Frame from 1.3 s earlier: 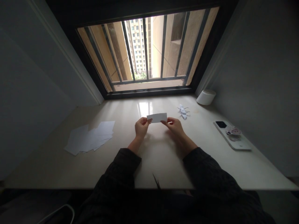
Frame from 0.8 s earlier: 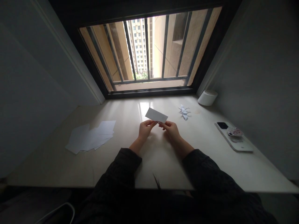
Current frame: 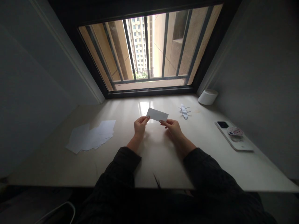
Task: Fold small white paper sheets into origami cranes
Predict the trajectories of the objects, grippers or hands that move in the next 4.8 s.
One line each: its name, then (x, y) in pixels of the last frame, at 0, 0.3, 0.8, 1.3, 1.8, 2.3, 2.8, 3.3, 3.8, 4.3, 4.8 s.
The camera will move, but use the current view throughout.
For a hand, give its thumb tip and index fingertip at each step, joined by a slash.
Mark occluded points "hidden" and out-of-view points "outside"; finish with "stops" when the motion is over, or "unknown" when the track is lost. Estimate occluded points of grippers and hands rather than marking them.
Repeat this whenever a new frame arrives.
small white folded paper sheet: (157, 115) (160, 115) (160, 114) (156, 119) (152, 119) (156, 119) (158, 120) (156, 120) (154, 120) (159, 116) (158, 116)
left hand: (150, 117)/(150, 118) (152, 119)/(153, 121) (148, 116)/(149, 118) (150, 115)/(158, 119) (152, 116)/(152, 116) (158, 122)/(155, 116) (154, 121)/(153, 125) (152, 119)/(152, 122) (148, 116)/(145, 114) (152, 118)/(151, 118) (152, 118)/(148, 115)
right hand: (161, 121)/(161, 123) (165, 118)/(165, 121) (166, 117)/(165, 121) (164, 121)/(162, 118) (155, 131)/(156, 120) (158, 125)/(157, 118) (164, 119)/(164, 116) (165, 120)/(163, 116) (160, 123)/(159, 120) (165, 117)/(162, 117) (163, 118)/(164, 119)

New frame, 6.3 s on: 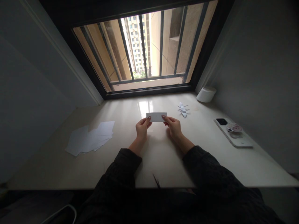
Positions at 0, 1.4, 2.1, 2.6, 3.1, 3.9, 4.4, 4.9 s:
right hand: (163, 116)/(163, 118) (159, 119)/(158, 122) (160, 120)/(160, 122) (163, 117)/(165, 120) (158, 122)/(161, 126) (156, 123)/(159, 127) (161, 119)/(163, 123) (164, 117)/(165, 120)

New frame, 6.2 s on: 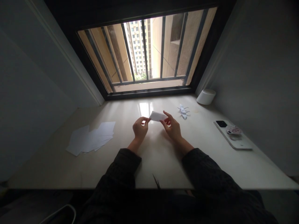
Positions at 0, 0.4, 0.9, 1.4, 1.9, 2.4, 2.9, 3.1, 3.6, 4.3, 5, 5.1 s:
left hand: (150, 119)/(150, 121) (153, 120)/(153, 121) (155, 120)/(158, 123) (150, 118)/(151, 120) (148, 118)/(148, 120) (148, 118)/(148, 120) (152, 120)/(151, 120) (152, 120)/(150, 120) (154, 120)/(154, 121) (155, 121)/(154, 121) (156, 122)/(146, 112) (156, 122)/(150, 113)
right hand: (162, 121)/(164, 112) (161, 121)/(162, 121) (161, 120)/(163, 127) (164, 118)/(166, 125) (166, 117)/(167, 122) (162, 122)/(164, 116) (167, 116)/(167, 113) (165, 118)/(166, 112) (162, 122)/(162, 115) (160, 123)/(161, 116) stops

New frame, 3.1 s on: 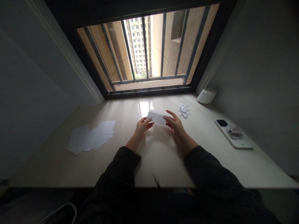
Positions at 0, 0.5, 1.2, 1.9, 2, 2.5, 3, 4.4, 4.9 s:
left hand: (153, 119)/(151, 119) (154, 119)/(154, 120) (155, 119)/(155, 120) (156, 121)/(147, 111) (156, 121)/(150, 112) (155, 120)/(155, 117) (159, 122)/(156, 117) (157, 121)/(160, 120) (156, 120)/(158, 119)
right hand: (165, 117)/(167, 111) (162, 121)/(162, 114) (161, 122)/(161, 115) (160, 122)/(160, 116) (160, 122)/(160, 116) (160, 122)/(160, 116) (161, 121)/(162, 115) (159, 123)/(158, 119) (158, 123)/(156, 118)

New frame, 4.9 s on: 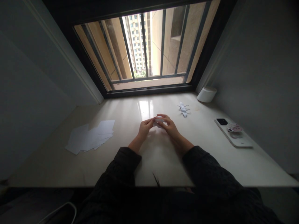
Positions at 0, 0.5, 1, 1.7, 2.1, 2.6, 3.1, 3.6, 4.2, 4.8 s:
small white folded paper sheet: (158, 121) (157, 120) (152, 118) (157, 119) (155, 119) (154, 119) (156, 120) (158, 121) stops
left hand: (155, 119)/(157, 119) (153, 117)/(154, 116) (147, 115)/(149, 115) (152, 118)/(152, 117) (150, 117)/(150, 118) (150, 116)/(148, 116) (154, 118)/(153, 114) (155, 119)/(155, 116) stops
right hand: (157, 122)/(155, 118) (158, 120)/(157, 120) (154, 125)/(155, 125) (157, 122)/(157, 125) (156, 123)/(156, 125) (154, 124)/(155, 129) (158, 121)/(159, 116) (159, 121)/(159, 118) (160, 119)/(160, 117) (161, 119)/(162, 116)

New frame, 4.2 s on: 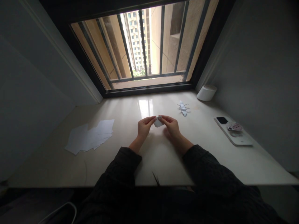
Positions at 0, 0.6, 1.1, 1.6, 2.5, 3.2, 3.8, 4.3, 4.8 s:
right hand: (160, 118)/(159, 116) (161, 118)/(161, 115) (160, 118)/(160, 116) (161, 118)/(162, 113) (158, 121)/(157, 121) (157, 121)/(157, 121) (157, 120)/(160, 123) (160, 118)/(158, 119) (163, 116)/(162, 117)

